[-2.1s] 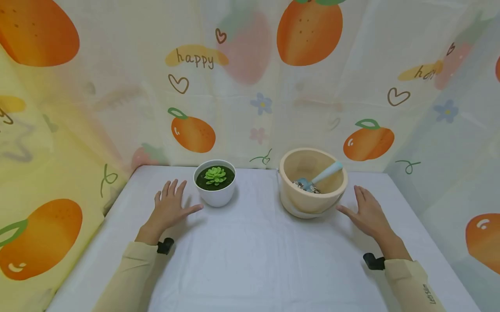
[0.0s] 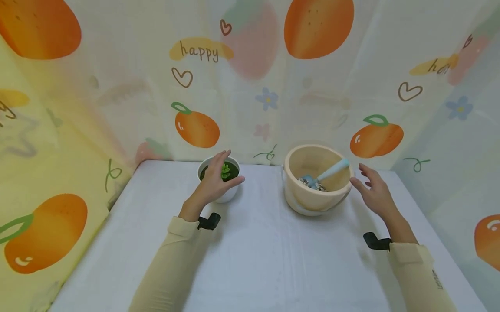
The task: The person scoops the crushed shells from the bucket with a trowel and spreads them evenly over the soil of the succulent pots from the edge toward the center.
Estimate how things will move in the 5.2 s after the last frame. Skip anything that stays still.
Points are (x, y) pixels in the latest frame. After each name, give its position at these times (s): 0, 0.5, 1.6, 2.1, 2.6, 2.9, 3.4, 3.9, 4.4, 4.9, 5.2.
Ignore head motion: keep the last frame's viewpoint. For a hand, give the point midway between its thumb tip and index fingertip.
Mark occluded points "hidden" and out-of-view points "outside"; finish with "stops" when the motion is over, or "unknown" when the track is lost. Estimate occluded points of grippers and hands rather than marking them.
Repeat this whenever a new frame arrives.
light blue trowel: (323, 175) (323, 175) (323, 175) (325, 174) (324, 175) (321, 172) (314, 169) (311, 168) (318, 166) (315, 171) (323, 172)
left hand: (234, 164) (252, 164) (278, 168) (286, 168) stops
right hand: (350, 171) (347, 165) (340, 160) (339, 161) (338, 162) (332, 157) (314, 155) (309, 158) (309, 160) (309, 168) (318, 165)

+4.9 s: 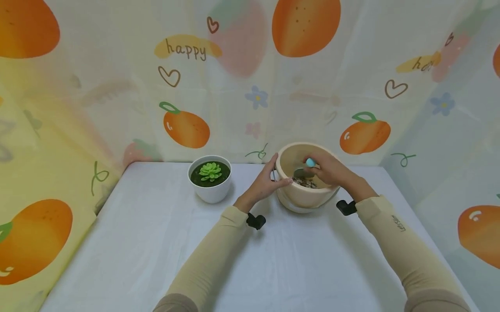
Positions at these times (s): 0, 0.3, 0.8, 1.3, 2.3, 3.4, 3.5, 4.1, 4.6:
light blue trowel: (305, 169) (313, 169) (315, 172) (316, 172) (307, 171) (312, 165) (312, 165) (318, 161) (323, 160)
right hand: (300, 166) (309, 162) (310, 159) (312, 155) (307, 155) (321, 146) (322, 145) (334, 143) (338, 142)

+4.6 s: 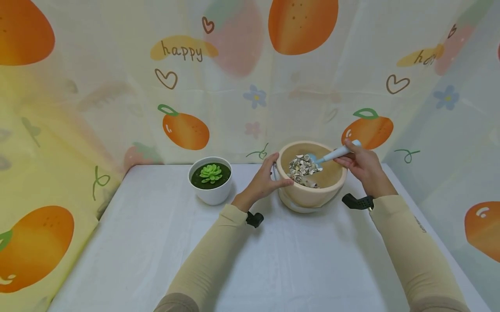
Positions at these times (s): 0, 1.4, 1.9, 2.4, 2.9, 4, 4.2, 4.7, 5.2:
light blue trowel: (324, 159) (328, 156) (329, 156) (327, 155) (324, 151) (301, 145) (298, 144) (288, 146) (278, 147)
right hand: (339, 140) (348, 139) (348, 139) (347, 137) (344, 133) (320, 127) (317, 126) (306, 127) (297, 128)

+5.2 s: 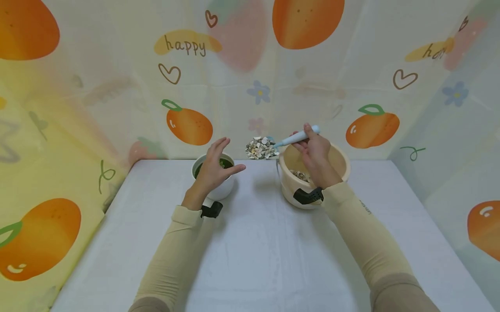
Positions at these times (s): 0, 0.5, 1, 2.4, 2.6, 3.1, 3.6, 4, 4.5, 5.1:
light blue trowel: (281, 143) (272, 145) (262, 147) (238, 155) (237, 156) (235, 156) (233, 155) (230, 155) (228, 157) (226, 159)
left hand: (233, 153) (223, 156) (214, 159) (202, 169) (202, 169) unknown
right hand: (300, 125) (290, 127) (280, 129) (255, 136) (253, 137) (247, 137) (242, 136) (240, 136) (236, 137) (237, 140)

